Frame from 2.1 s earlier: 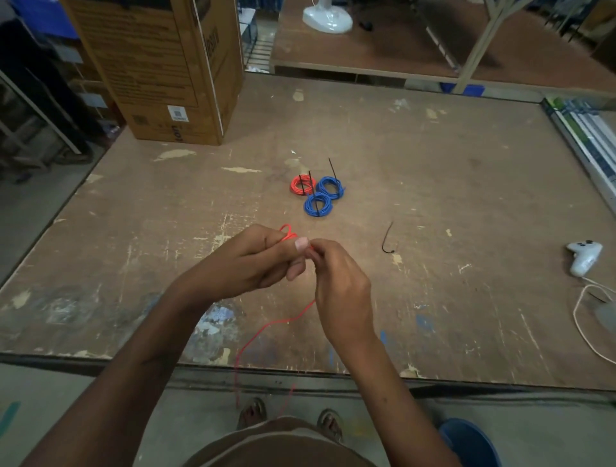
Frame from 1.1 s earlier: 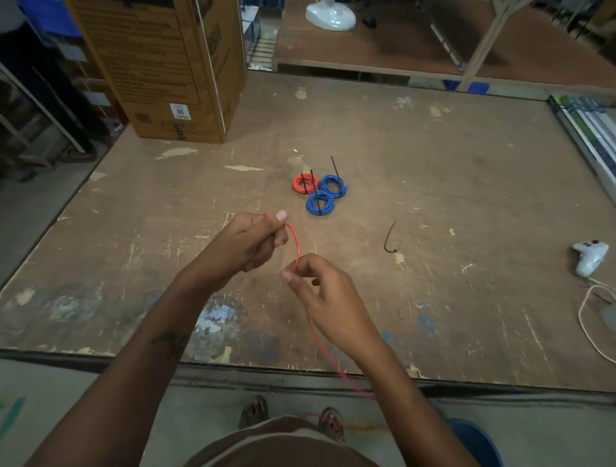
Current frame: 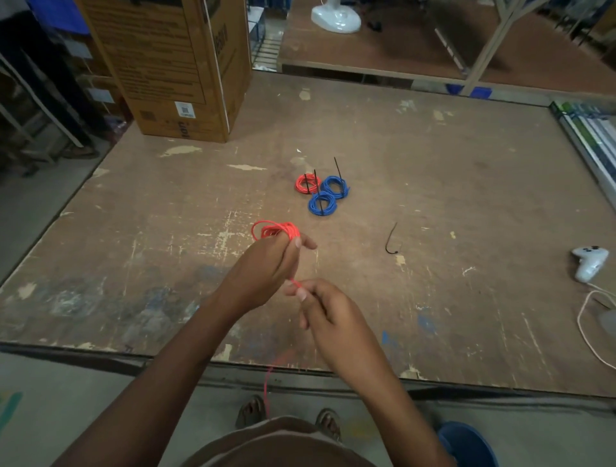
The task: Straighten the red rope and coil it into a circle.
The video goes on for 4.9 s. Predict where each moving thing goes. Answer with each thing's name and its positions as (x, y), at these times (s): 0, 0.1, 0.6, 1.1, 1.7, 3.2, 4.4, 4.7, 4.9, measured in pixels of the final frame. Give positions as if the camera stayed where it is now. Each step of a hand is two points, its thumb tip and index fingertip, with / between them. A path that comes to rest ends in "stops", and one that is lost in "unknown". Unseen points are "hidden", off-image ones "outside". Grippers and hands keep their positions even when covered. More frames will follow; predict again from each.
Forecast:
red rope coil: (281, 231) (280, 243) (314, 254) (301, 245) (314, 254) (308, 264) (329, 279) (329, 270) (331, 270)
left hand: (297, 231)/(314, 253) (293, 242)/(308, 266) (310, 227)/(335, 278) (313, 243)/(322, 276) (309, 231)/(324, 276) (304, 247)/(329, 263) (337, 278)/(328, 307) (336, 268)/(319, 298) (337, 270)/(321, 299)
right hand: (303, 287)/(288, 290) (319, 269)/(312, 281) (320, 260)/(313, 274) (334, 283)/(316, 287) (325, 292)/(318, 297) (315, 286)/(316, 292) (351, 263)/(346, 267) (350, 270)/(346, 250) (349, 283)/(341, 253)

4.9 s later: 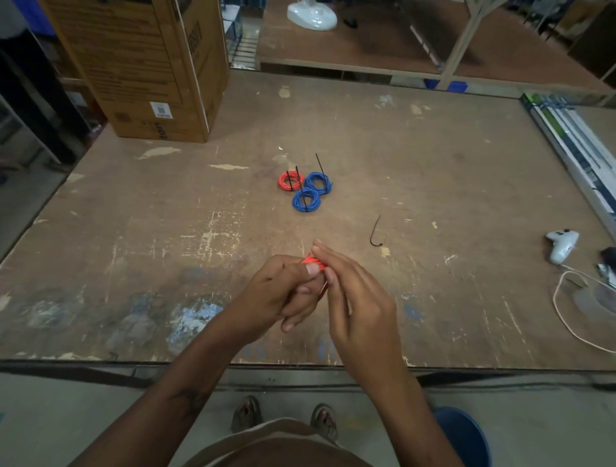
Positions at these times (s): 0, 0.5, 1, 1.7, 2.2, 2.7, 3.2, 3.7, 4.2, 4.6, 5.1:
red rope coil: (314, 262) (332, 288) (335, 308) (333, 296) (326, 293) (329, 290) (325, 288) (332, 282) (312, 289) (307, 276) (279, 270)
left hand: (320, 262)/(305, 291) (344, 296)/(334, 320) (331, 292)/(343, 336) (325, 266)/(343, 308) (288, 254)/(291, 256) (321, 270)/(305, 281) (306, 265)/(302, 269) (320, 278)/(335, 258) (295, 276)/(308, 292) (291, 262)/(302, 281) (259, 244)/(270, 266)
right hand: (332, 274)/(323, 245) (345, 287)/(333, 255) (333, 299)/(323, 279) (330, 290)/(326, 266) (345, 289)/(328, 261) (346, 290)/(335, 258) (340, 287)/(331, 258) (346, 282)/(333, 263) (317, 290)/(307, 280) (315, 275)/(324, 242) (284, 266)/(284, 251)

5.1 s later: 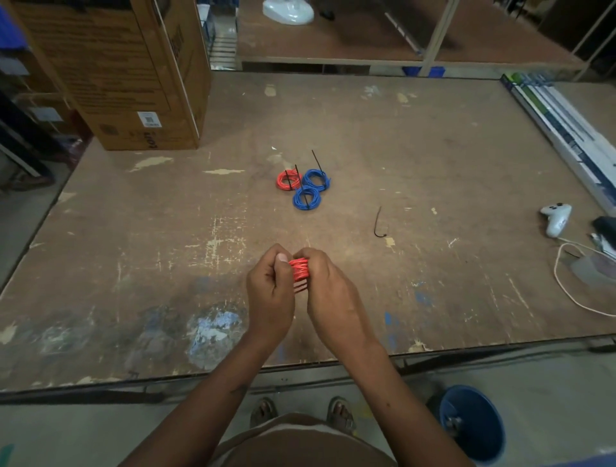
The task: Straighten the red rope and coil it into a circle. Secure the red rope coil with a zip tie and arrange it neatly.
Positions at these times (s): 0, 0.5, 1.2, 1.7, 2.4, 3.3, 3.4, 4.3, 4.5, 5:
red rope coil: (299, 272) (277, 263) (317, 227) (339, 216) (332, 215) (358, 222) (362, 223) (360, 215) (359, 216) (359, 210)
black zip tie: (376, 222) (376, 222) (376, 222) (376, 222) (376, 222) (376, 222) (376, 222) (378, 215) (374, 218) (394, 203)
left hand: (278, 247)/(289, 269) (269, 247)/(269, 258) (295, 207)/(298, 214) (312, 199)/(316, 206) (315, 202)/(319, 196) (353, 197)/(362, 220) (356, 202)/(369, 218) (351, 200)/(356, 217) (352, 199)/(355, 217) (349, 194)/(347, 210)
right hand: (304, 267)/(300, 252) (285, 256)/(282, 250) (330, 218)/(328, 208) (361, 218)/(352, 196) (355, 217)/(341, 206) (376, 220)/(369, 218) (379, 219)/(372, 216) (371, 224)/(377, 223) (374, 226)/(377, 225) (386, 206)/(386, 203)

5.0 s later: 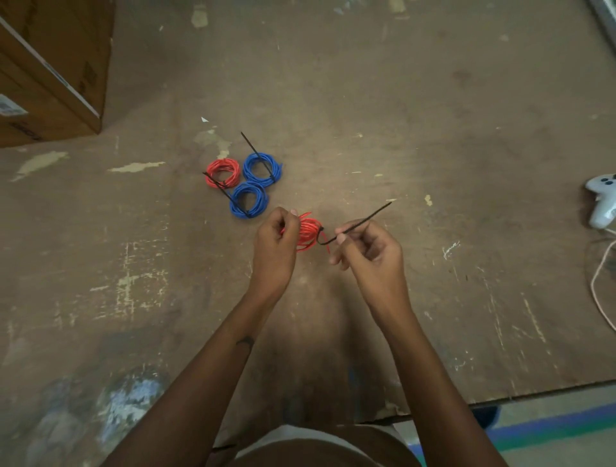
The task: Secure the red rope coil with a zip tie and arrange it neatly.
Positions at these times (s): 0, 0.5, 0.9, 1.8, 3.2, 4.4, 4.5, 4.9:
red rope coil: (307, 232) (302, 250) (296, 265) (262, 288) (219, 319) (224, 333) (221, 336) (223, 357)
black zip tie: (352, 227) (326, 273) (302, 283) (289, 283) (235, 289) (236, 302) (233, 305) (230, 327)
left hand: (291, 209)/(289, 233) (285, 231)/(285, 244) (278, 247)/(293, 242) (247, 263)/(257, 260) (235, 284)/(235, 291) (225, 297)/(231, 304) (224, 302)/(228, 310) (224, 328)/(230, 337)
right hand: (341, 234)/(339, 232) (314, 263)/(313, 255) (303, 269)/(307, 264) (273, 301)/(269, 300) (243, 288)/(243, 288) (229, 272)/(229, 273) (232, 277)/(230, 275) (224, 293)/(223, 298)

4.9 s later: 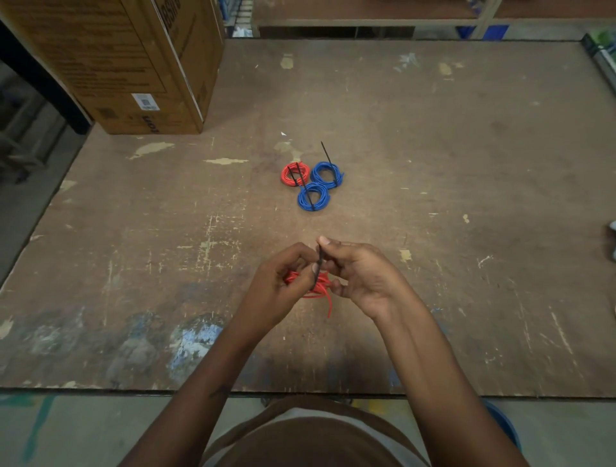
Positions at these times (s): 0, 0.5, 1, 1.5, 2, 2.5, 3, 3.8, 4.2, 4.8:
red rope coil: (312, 284) (316, 285) (313, 282) (312, 277) (312, 272) (308, 252) (288, 236) (282, 194) (277, 193) (287, 229)
black zip tie: (319, 265) (320, 259) (322, 252) (319, 240) (335, 230) (340, 226) (315, 219) (292, 193) (293, 198) (303, 253)
red rope coil: (295, 174) (295, 174) (295, 174) (295, 174) (295, 174) (295, 174) (295, 174) (295, 174) (295, 174) (289, 201)
blue rope coil: (326, 175) (326, 175) (326, 175) (326, 175) (326, 175) (326, 175) (326, 175) (326, 175) (326, 173) (315, 198)
blue rope coil: (313, 196) (313, 196) (313, 196) (313, 196) (313, 196) (313, 196) (313, 196) (313, 196) (310, 199) (311, 226)
left hand: (315, 264)/(320, 269) (307, 263)/(315, 268) (313, 259)/(310, 274) (306, 250)/(307, 265) (313, 243)/(310, 263) (295, 240)/(310, 239) (279, 220)/(285, 233) (272, 181)/(267, 188) (273, 187)/(281, 168) (286, 214)/(283, 206)
right hand: (317, 240)/(316, 243) (333, 223)/(330, 227) (327, 232)/(325, 225) (317, 231)/(323, 237) (322, 231)/(323, 238) (334, 224)/(328, 231) (297, 236)/(309, 222) (297, 197)/(321, 183) (317, 195)/(320, 172) (320, 213)/(310, 200)

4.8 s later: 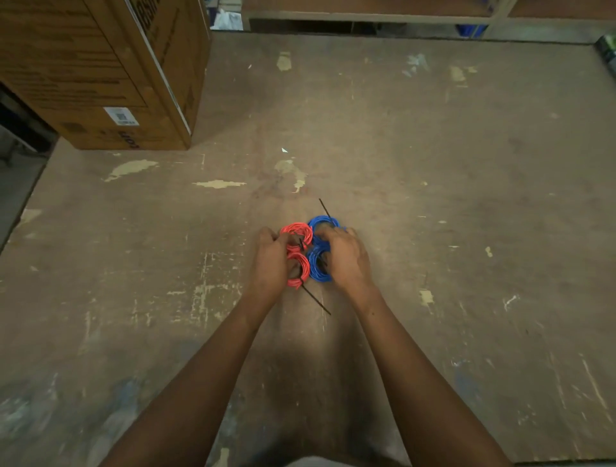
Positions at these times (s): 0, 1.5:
red rope coil: (295, 270) (306, 333)
black zip tie: (314, 298) (318, 374)
red rope coil: (296, 236) (304, 296)
blue rope coil: (324, 230) (333, 291)
blue rope coil: (321, 263) (330, 329)
left hand: (293, 251)/(290, 244) (293, 299)/(290, 279)
right hand: (332, 250)/(319, 234) (339, 304)/(349, 280)

